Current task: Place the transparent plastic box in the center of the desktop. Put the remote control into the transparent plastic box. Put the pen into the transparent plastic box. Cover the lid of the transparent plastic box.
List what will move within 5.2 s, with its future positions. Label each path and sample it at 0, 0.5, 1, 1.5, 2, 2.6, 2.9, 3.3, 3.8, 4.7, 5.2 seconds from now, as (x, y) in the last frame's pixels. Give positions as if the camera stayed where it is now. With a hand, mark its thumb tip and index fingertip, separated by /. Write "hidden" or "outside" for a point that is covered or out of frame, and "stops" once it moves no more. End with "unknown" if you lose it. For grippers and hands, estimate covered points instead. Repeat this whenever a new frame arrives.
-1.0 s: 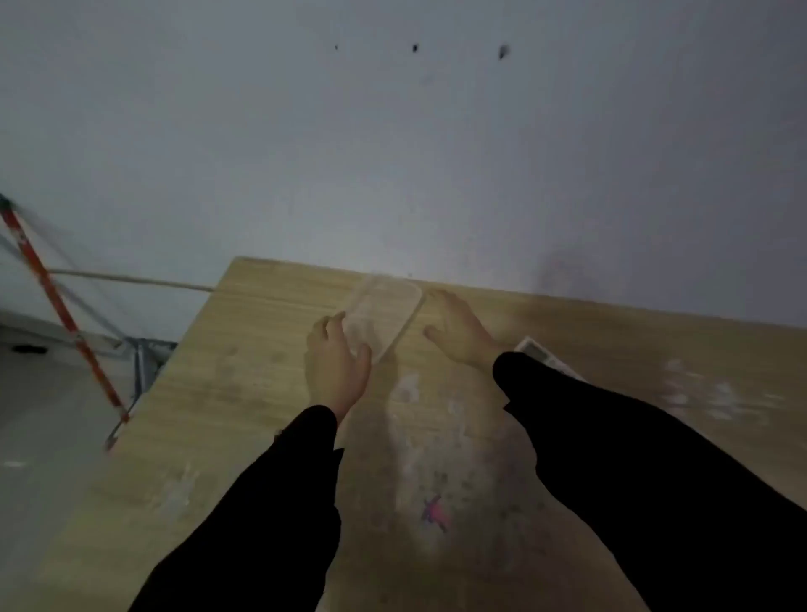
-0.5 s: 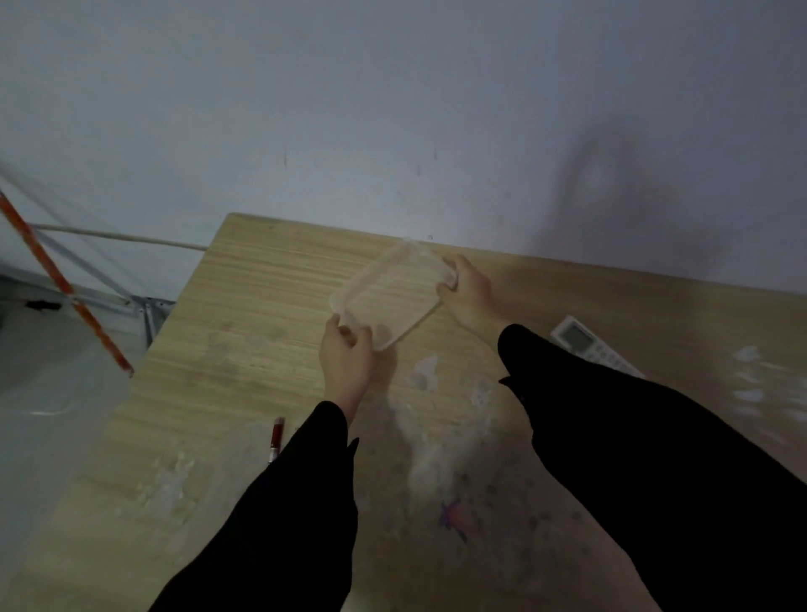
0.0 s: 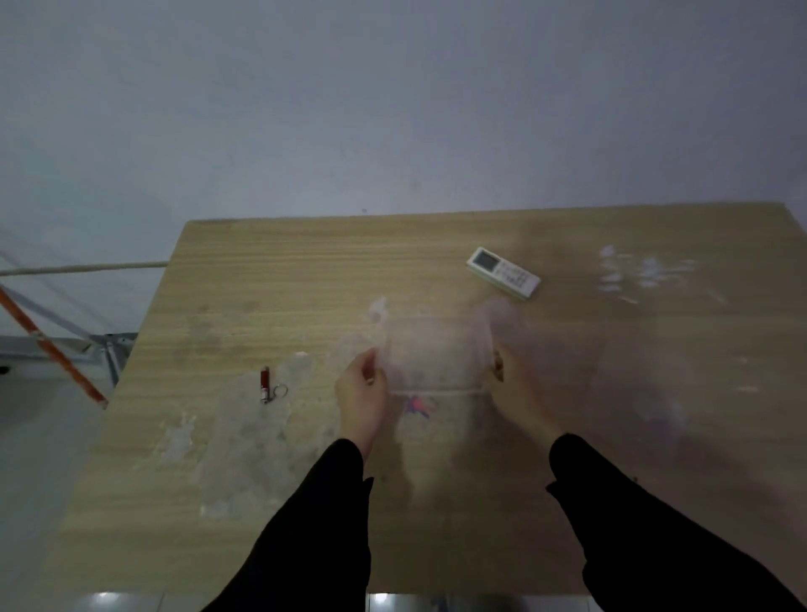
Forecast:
transparent plastic box: (435, 355) (474, 393) stops
white remote control: (503, 273) (503, 273) (501, 273) (481, 344) (462, 381) (461, 381) (459, 384) (466, 382) stops
short red pen with key ring: (266, 385) (266, 385) (266, 385) (266, 385) (266, 385) (273, 385) (354, 364) (450, 402) (467, 414) (474, 408) (474, 408)
transparent plastic lid: (637, 396) (637, 396) (637, 396) (637, 396) (637, 396) (637, 396) (637, 396) (637, 396) (637, 396) (555, 353) (467, 387)
left hand: (380, 363)/(378, 352) (420, 398)/(422, 395) (422, 404)/(428, 406) (415, 408)/(426, 409) (387, 404)/(384, 390) (268, 391)/(266, 398) (347, 379)/(348, 373) (438, 407)/(448, 398) (444, 415)/(451, 416) (490, 366)/(466, 332) (424, 383)/(405, 363)
right hand: (488, 370)/(485, 370) (527, 389)/(532, 389) (514, 301)/(523, 271) (510, 370)/(505, 339) (497, 402)/(483, 370) (491, 405)/(485, 369) (455, 391)/(447, 359) (465, 410)/(459, 404) (488, 409)/(485, 408) (647, 372)/(645, 377) (535, 398)/(534, 368)

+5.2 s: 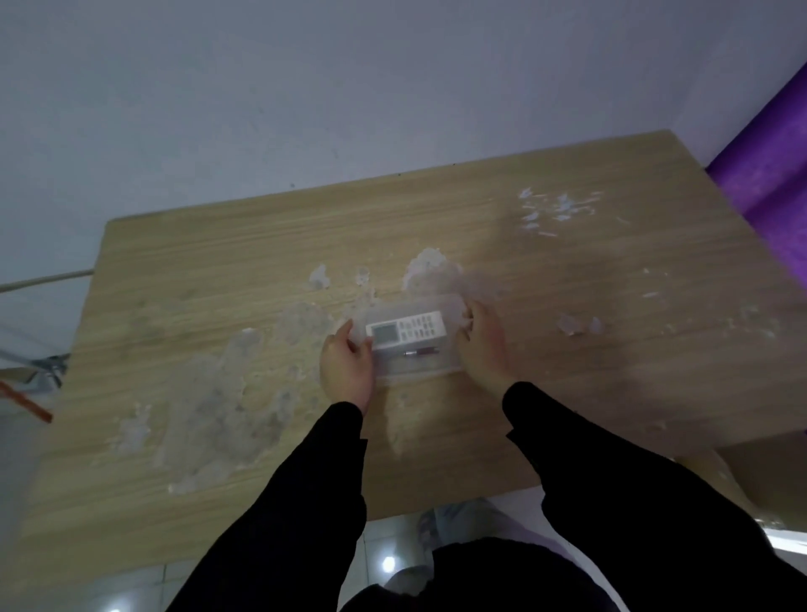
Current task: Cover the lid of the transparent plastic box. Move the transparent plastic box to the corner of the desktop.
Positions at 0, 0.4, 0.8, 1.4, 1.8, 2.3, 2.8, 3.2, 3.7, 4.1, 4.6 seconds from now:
transparent plastic box: (410, 339) (410, 339) (410, 339) (410, 339) (410, 339) (410, 339) (410, 339) (410, 339) (420, 339) (508, 277) (627, 191)
white remote control: (406, 329) (406, 329) (406, 329) (406, 329) (406, 329) (406, 329) (406, 329) (406, 329) (412, 331) (495, 273) (608, 194)
short red pen with key ring: (421, 352) (421, 352) (421, 352) (421, 352) (421, 352) (421, 352) (421, 352) (421, 352) (420, 354) (504, 310) (618, 224)
transparent plastic lid: (410, 334) (409, 337) (414, 337) (416, 336) (412, 335) (408, 335) (406, 338) (408, 339) (420, 337) (506, 277) (619, 195)
left hand: (366, 335)/(346, 321) (366, 334)/(350, 313) (395, 336)/(382, 302) (408, 333)/(385, 304) (409, 332)/(389, 301) (398, 327)/(388, 298) (385, 347)/(369, 312) (379, 358)/(357, 327) (406, 377)/(403, 353) (481, 312)/(479, 308) (598, 241)/(605, 215)
right hand: (466, 330)/(464, 304) (471, 332)/(463, 299) (421, 348)/(447, 303) (422, 341)/(437, 300) (410, 328)/(420, 298) (402, 339)/(409, 299) (419, 340)/(433, 299) (432, 345)/(452, 306) (446, 374)/(430, 351) (538, 304)/(524, 294) (653, 218)/(648, 216)

